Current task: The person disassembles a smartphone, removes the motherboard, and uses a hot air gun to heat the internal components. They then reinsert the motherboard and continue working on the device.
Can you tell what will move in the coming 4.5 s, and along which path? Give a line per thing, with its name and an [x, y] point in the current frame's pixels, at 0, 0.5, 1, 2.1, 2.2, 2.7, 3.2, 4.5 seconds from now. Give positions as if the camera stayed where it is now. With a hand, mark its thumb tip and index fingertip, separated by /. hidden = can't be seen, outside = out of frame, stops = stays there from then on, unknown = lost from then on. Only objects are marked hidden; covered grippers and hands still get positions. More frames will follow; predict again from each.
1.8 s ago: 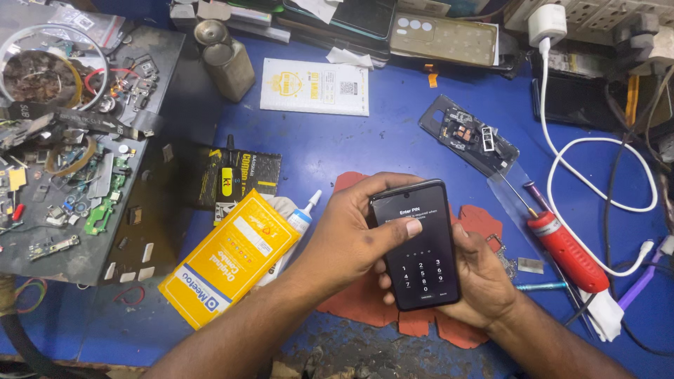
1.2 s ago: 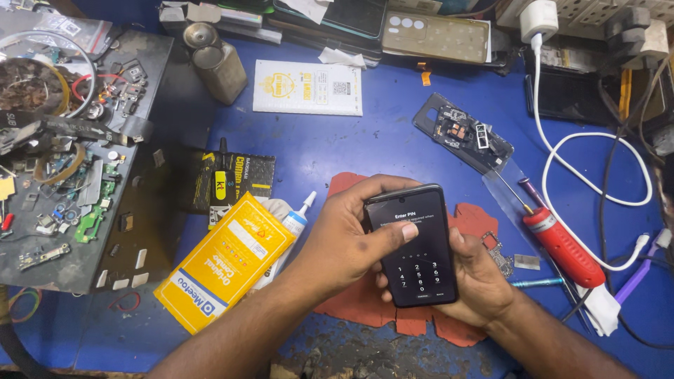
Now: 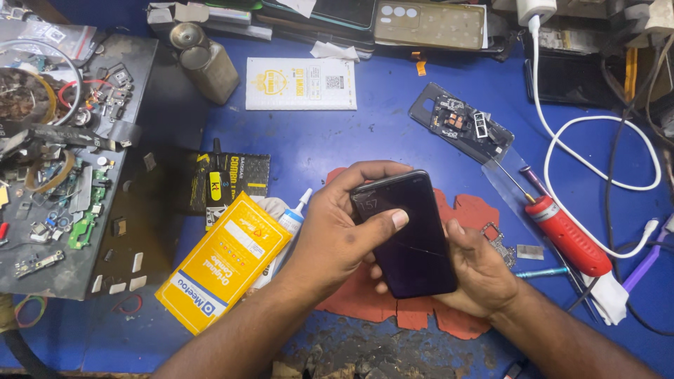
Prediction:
black smartphone: [406, 235] [417, 214] [406, 224] [407, 221] [408, 222] [404, 221] [409, 226] [414, 227]
phone motherboard: hidden hidden [382, 193] [395, 198] [396, 199] [394, 198] [400, 195] [399, 195]
left hand: [403, 221]/[405, 176] [377, 213]/[390, 138] [385, 214]/[391, 160] [385, 227]/[404, 164] [387, 229]/[405, 167] [384, 228]/[403, 165] [381, 201]/[401, 165] [373, 183]/[404, 164]
right hand: [453, 219]/[385, 222] [420, 252]/[431, 208] [412, 257]/[420, 223] [405, 236]/[410, 219] [405, 238]/[412, 222] [407, 236]/[415, 224] [408, 244]/[401, 223] [448, 224]/[450, 212]

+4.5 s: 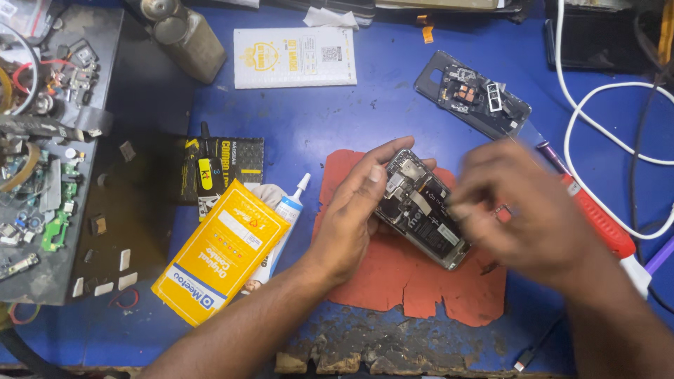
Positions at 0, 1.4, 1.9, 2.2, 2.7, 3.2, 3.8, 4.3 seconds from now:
left hand: [376, 164]/[410, 142] [377, 168]/[413, 147] [386, 177]/[416, 151] [388, 177]/[417, 149] [382, 170]/[416, 147] [382, 171]/[415, 149] [388, 176]/[418, 149] [386, 171]/[413, 141]
right hand: [458, 206]/[460, 193] [443, 203]/[427, 190] [447, 197]/[421, 184] [442, 208]/[433, 188] [458, 218]/[459, 203] [434, 218]/[423, 194] [416, 215]/[426, 190] [457, 250]/[463, 231]

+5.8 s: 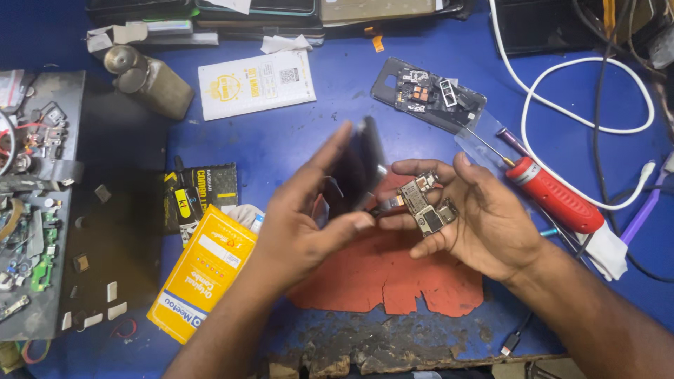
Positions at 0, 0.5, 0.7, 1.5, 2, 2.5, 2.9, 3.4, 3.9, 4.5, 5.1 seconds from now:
black smartphone: [353, 174] [316, 187] [335, 203] [351, 236] [344, 221] [362, 197] [354, 190] [325, 178] stops
phone motherboard: [424, 203] [437, 201] [447, 198] [458, 191] [448, 196] [446, 195] [440, 197] [416, 220] [401, 229] [393, 215] [394, 216]
left hand: [369, 224]/[341, 125] [268, 153]/[324, 137] [313, 168]/[339, 159] [362, 234]/[357, 194] [345, 213]/[325, 148] [359, 243]/[355, 157] [352, 233]/[336, 148] [380, 227]/[373, 208] [365, 215]/[367, 221] [352, 201]/[358, 212] [358, 207]/[360, 214]
right hand: [466, 153]/[398, 170] [486, 149]/[410, 162] [502, 150]/[420, 156] [523, 145]/[437, 149] [515, 149]/[422, 151] [520, 154]/[423, 155] [509, 159]/[420, 163] [470, 180]/[387, 183] [466, 188]/[394, 187] [440, 223]/[435, 211] [439, 225]/[435, 219]

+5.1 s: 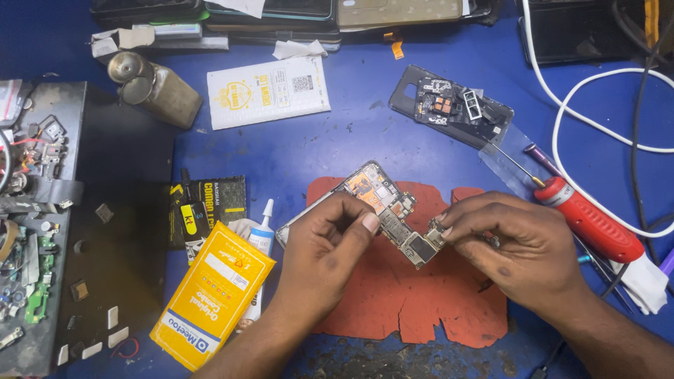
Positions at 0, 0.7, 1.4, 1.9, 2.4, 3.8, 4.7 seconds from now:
black smartphone: [341, 198] [341, 198] [341, 198] [341, 198] [341, 198] [350, 229] [361, 218]
phone motherboard: [410, 232] [415, 230] [416, 229] [413, 228] [414, 232] [434, 246] [436, 246]
left hand: [372, 221]/[373, 228] [374, 224]/[372, 230] [376, 226]/[375, 231] [374, 222]/[375, 227] [373, 218]/[373, 226] [353, 231]/[334, 177] [357, 230]/[359, 191]
right hand: [456, 241]/[453, 236] [459, 236]/[456, 231] [458, 236]/[455, 228] [459, 237]/[454, 231] [459, 242]/[453, 233] [442, 246]/[439, 218] [447, 279]/[442, 229]

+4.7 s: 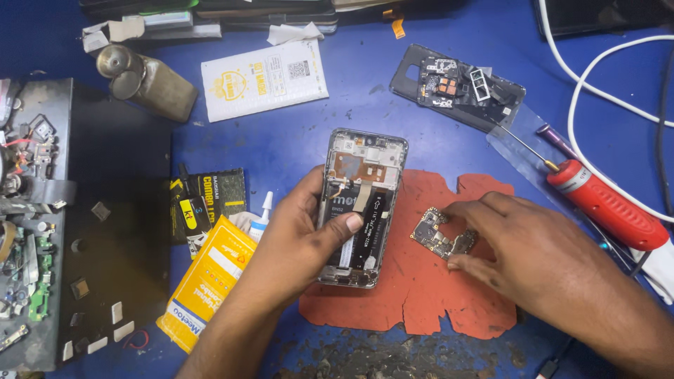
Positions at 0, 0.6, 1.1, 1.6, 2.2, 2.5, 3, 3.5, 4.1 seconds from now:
black smartphone: [360, 208] [364, 209] [368, 210] [361, 211] [391, 233] [402, 238] [402, 241] [404, 239] [406, 244]
left hand: [361, 220]/[363, 179] [366, 222]/[366, 182] [369, 227]/[371, 185] [363, 225]/[363, 179] [393, 246]/[395, 210] [398, 252]/[402, 217] [403, 254]/[404, 222] stops
right hand: [455, 267]/[450, 216] [447, 268]/[445, 221] [456, 267]/[445, 220] [470, 230]/[449, 213] [469, 218]/[462, 203] [464, 223]/[451, 206] [455, 235]/[450, 218] [460, 226]/[457, 206] [461, 239]/[453, 215]

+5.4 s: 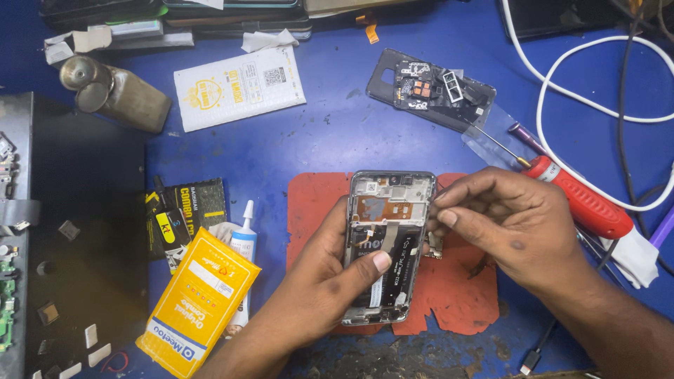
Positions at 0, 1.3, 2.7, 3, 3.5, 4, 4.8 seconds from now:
black smartphone: [385, 247] [416, 243] [395, 237] [382, 252] [380, 262] [379, 260] [385, 251]
left hand: [386, 255]/[388, 207] [413, 285]/[406, 184] [407, 283]/[394, 183] [395, 278]/[380, 178] [380, 274]/[394, 202] [376, 272]/[395, 203] [387, 278]/[395, 207]
right hand: [450, 216]/[443, 202] [432, 208]/[454, 183] [433, 204]/[447, 185] [436, 213]/[424, 196] [433, 219]/[423, 204] [440, 221]/[435, 208] [423, 220]/[439, 209]

